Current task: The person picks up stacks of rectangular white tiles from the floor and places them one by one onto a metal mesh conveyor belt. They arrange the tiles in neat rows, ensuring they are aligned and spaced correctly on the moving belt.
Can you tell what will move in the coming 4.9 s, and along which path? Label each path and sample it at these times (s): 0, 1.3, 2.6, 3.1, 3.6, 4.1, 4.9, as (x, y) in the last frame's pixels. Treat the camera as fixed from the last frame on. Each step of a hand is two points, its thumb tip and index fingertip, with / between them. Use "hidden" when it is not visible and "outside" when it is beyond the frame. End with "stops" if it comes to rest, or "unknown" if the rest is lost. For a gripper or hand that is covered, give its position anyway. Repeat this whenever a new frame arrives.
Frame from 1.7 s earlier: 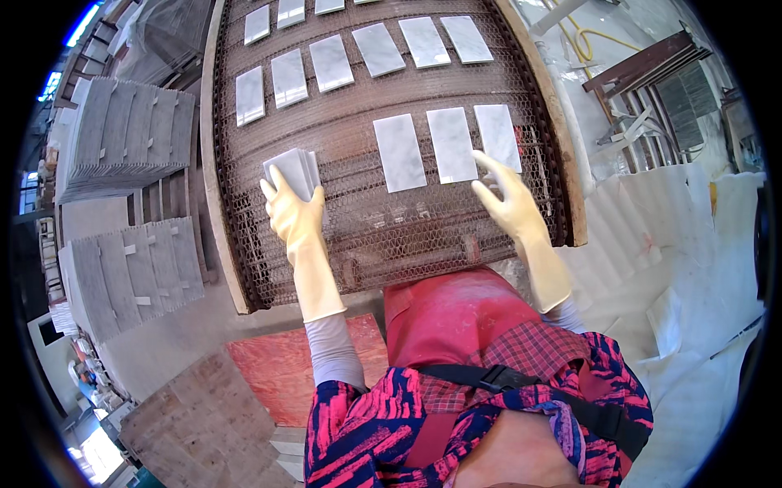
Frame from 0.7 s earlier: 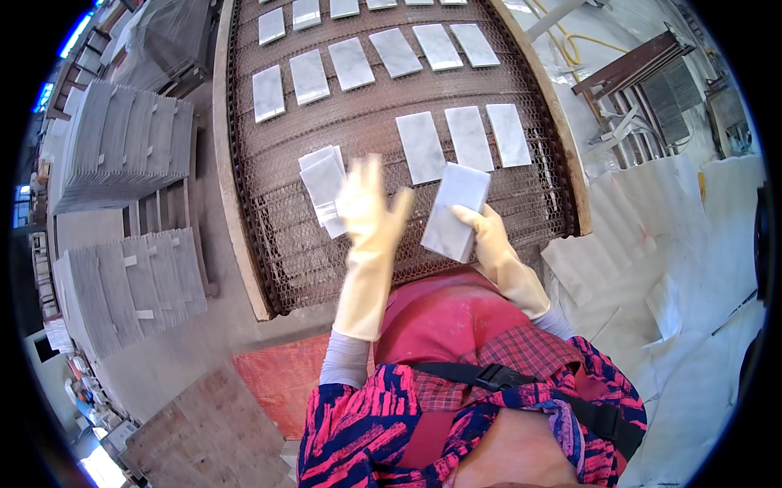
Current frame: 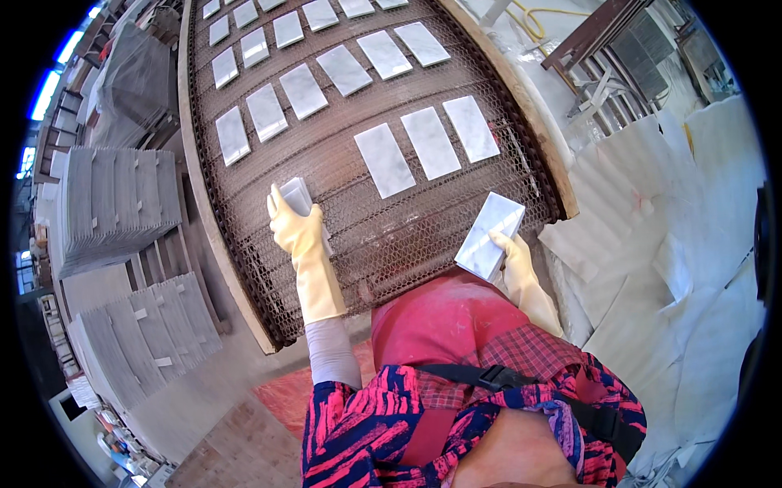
small stack of white marble tiles: (490, 235) (495, 237) (471, 244) (476, 249) (479, 253) (481, 256) (482, 261)
loose pile of white marble tiles: (302, 211) (288, 201) (265, 219) stops
grey-veined white tile: hidden hidden (298, 214) (299, 203) (300, 194) stops
left hand: (312, 208)/(269, 188) (299, 198)/(257, 185) (337, 230)/(309, 219) (332, 214)/(309, 205) (310, 208)/(285, 198) (284, 218)/(262, 201) (353, 206)/(357, 182)
right hand: (493, 231)/(488, 224) (500, 233)/(494, 227) (473, 240)/(469, 234) (478, 245)/(475, 237) (482, 249)/(478, 240) (483, 253)/(479, 245) (484, 258)/(481, 248)

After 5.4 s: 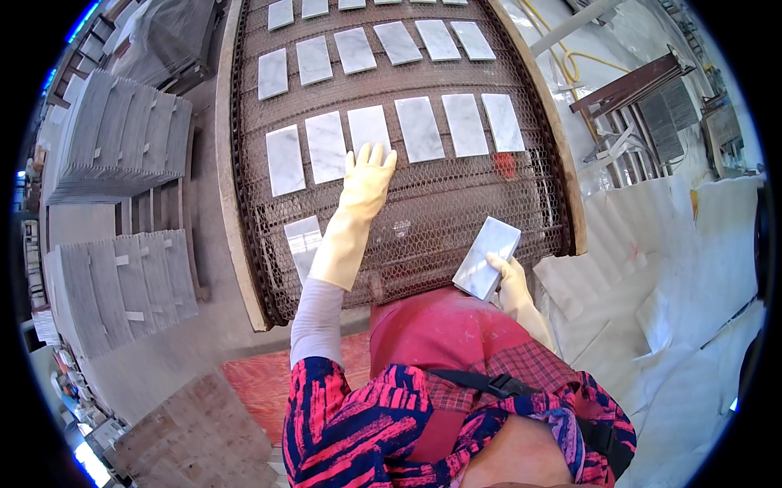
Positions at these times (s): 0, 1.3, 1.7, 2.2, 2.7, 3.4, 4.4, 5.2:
small stack of white marble tiles: (486, 259) (350, 269) (353, 270) (403, 256) (451, 247) (473, 245) (452, 253) (461, 363)
white marble tile: (305, 249) (315, 265) (307, 269) stops
white marble tile: hidden hidden hidden hidden (402, 244) (395, 238) (388, 253) (388, 253)
left hand: (377, 175)/(390, 151) (336, 279)/(309, 260) (363, 275)/(340, 256) (377, 270)/(351, 248) (380, 265)/(357, 241) (413, 255)/(397, 230) (437, 318)/(414, 309) (503, 440)/(493, 445)
right hand: (490, 254)/(486, 249) (354, 259)/(359, 254) (361, 255)/(363, 252) (403, 242)/(402, 239) (441, 232)/(440, 229) (464, 227)/(463, 201) (417, 213)/(411, 185) (463, 451)/(449, 454)

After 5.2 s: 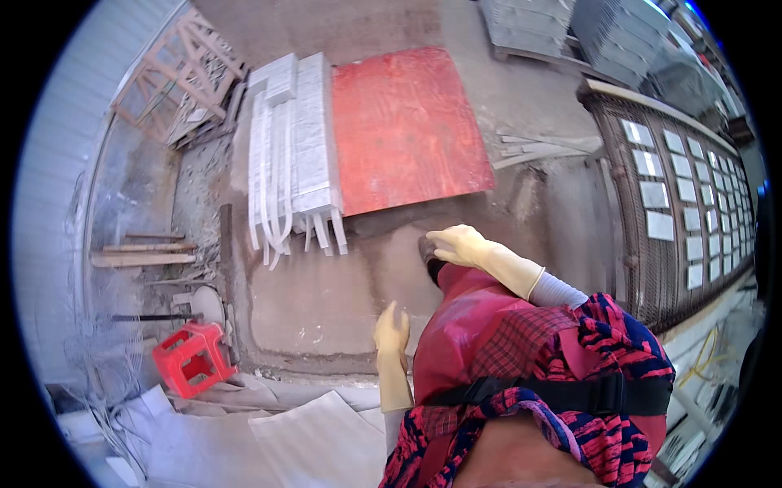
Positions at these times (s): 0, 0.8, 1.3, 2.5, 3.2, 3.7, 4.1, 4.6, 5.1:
thick stack of white tiles: hidden (269, 78) (269, 78) (269, 78) (269, 78) (273, 74) (274, 77) (274, 78) (231, 103)
left hand: (404, 314)/(392, 300) (305, 307)/(295, 299) (246, 334)/(241, 330) (183, 205)/(185, 198) (232, 114)/(237, 107) (266, 84)/(269, 73) (267, 86)/(271, 74) (267, 86)/(275, 72) (226, 102)/(243, 106)
right hand: (438, 252)/(430, 234) (391, 234)/(392, 225) (313, 238)/(322, 234) (236, 196)/(247, 195) (244, 216)/(251, 225) (220, 164)/(229, 172) (220, 147)/(229, 154) (220, 139)/(228, 146) (233, 93)/(246, 105)

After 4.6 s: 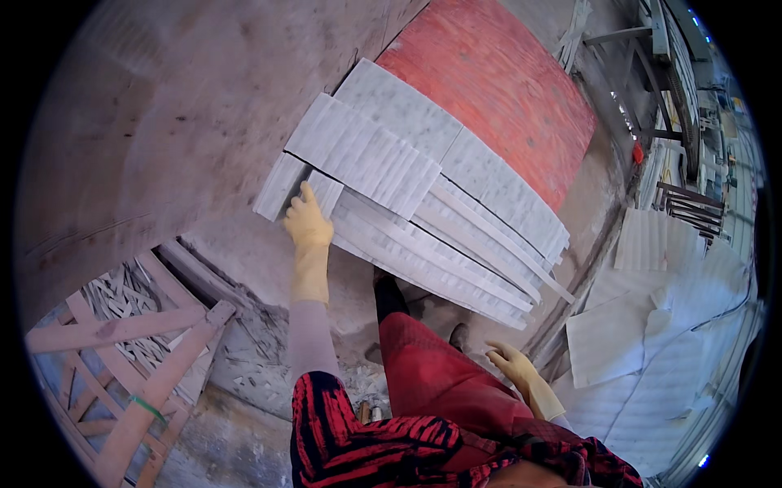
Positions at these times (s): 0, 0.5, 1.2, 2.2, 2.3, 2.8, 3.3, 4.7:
thick stack of white tiles: (319, 195) (435, 323) (474, 330) (483, 330) (485, 332) (539, 384) (569, 445) (664, 319)
stack of white marble tiles: (280, 187) (280, 187) (285, 178) (283, 179) (285, 188) (453, 338) (567, 440) (680, 307)
left hand: (327, 220)/(300, 184) (435, 334)/(419, 296) (301, 194)/(273, 176) (295, 199)/(268, 180) (300, 209)/(271, 193) (461, 349)/(454, 321) (570, 446)/(572, 433) (683, 310)/(678, 307)
right hand: (491, 354)/(490, 342) (452, 317)/(446, 291) (497, 311)/(475, 279) (506, 310)/(481, 287) (509, 315)/(484, 288) (563, 378)/(547, 348) (581, 450)/(583, 426) (663, 342)/(658, 328)

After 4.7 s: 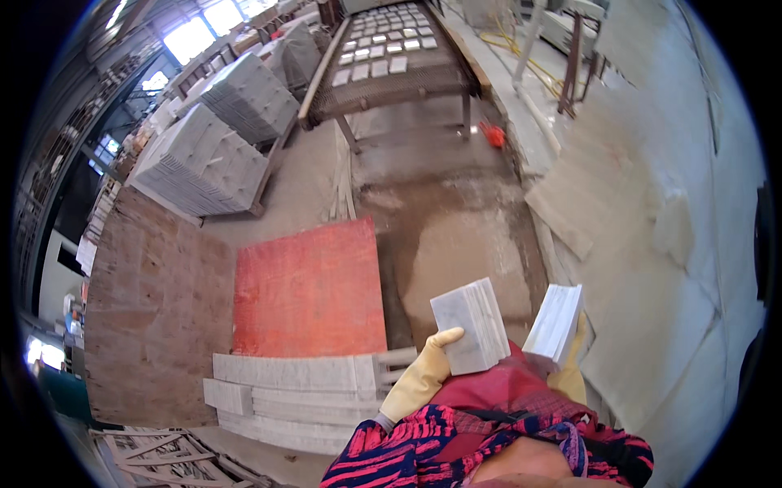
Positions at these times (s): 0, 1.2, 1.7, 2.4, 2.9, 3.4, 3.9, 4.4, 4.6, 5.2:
thick stack of white tiles: (553, 325) (435, 80) (417, 65) (401, 58) (380, 60) (382, 66) (377, 82) (376, 80) (376, 80) (376, 72)
stack of white marble tiles: (470, 326) (357, 85) (358, 86) (355, 73) stops
few white marble tiles: hidden hidden hidden hidden hidden (396, 59) (415, 52) (423, 49) (432, 50) (443, 51)
left hand: (459, 332)/(483, 322) (360, 81)/(356, 85) (359, 82)/(357, 87) (374, 64)/(370, 69) (370, 58)/(385, 68) (373, 62)/(387, 73) (366, 76)/(376, 87) (363, 75)/(375, 84) (363, 74)/(377, 85) (364, 65)/(376, 76)
right hand: (587, 355)/(563, 342) (448, 67)/(438, 76) (427, 54)/(415, 64) (404, 49)/(398, 61) (382, 50)/(389, 53) (392, 55)/(397, 64) (412, 49)/(417, 57) (422, 47)/(425, 53) (431, 49)/(435, 55) (443, 50)/(446, 56)

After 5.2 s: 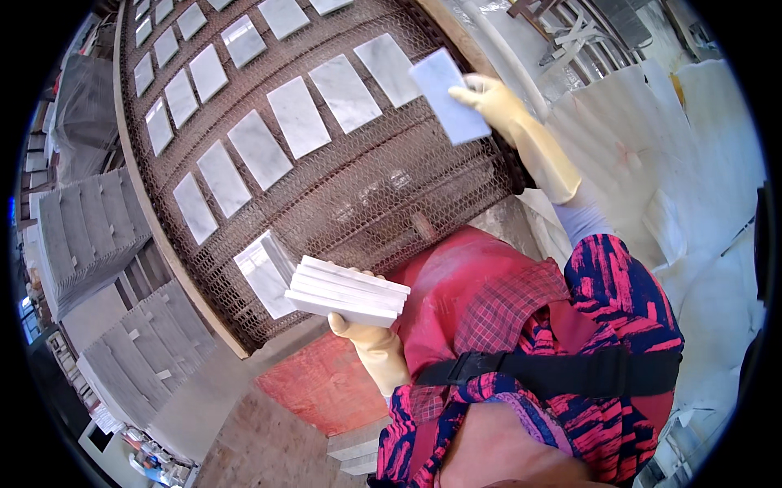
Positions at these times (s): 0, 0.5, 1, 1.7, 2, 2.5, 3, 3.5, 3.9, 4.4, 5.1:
thick stack of white tiles: (347, 292) (358, 283) (358, 313) (350, 320) (352, 308) (364, 269) (337, 289) (343, 283) (378, 281) (446, 236) (459, 239)
few white marble tiles: (450, 96) (457, 173) stops
thin bunch of white tiles: hidden hidden hidden hidden hidden (390, 236) (346, 225) (402, 196) stops
plain white rectangular tile: hidden hidden hidden hidden hidden hidden hidden (353, 237) (353, 237) (344, 222) (348, 217)
left hand: (326, 320)/(329, 267) (334, 311)/(352, 258) (338, 340)/(353, 290) (329, 347)/(345, 300) (341, 331)/(347, 271) (347, 276)/(359, 248) (325, 297)/(326, 266) (333, 292)/(330, 260) (375, 298)/(370, 244) (369, 228)/(334, 218) (372, 216)/(342, 204)
right hand: (448, 91)/(447, 94) (473, 158)/(475, 145) (277, 142)/(275, 105) (283, 151)/(282, 117) (367, 314)/(361, 289) (394, 246)/(388, 241) (345, 224)/(347, 223) (399, 192)/(401, 194) (412, 261)/(401, 246) (449, 245)/(437, 233) (463, 246)/(453, 234)

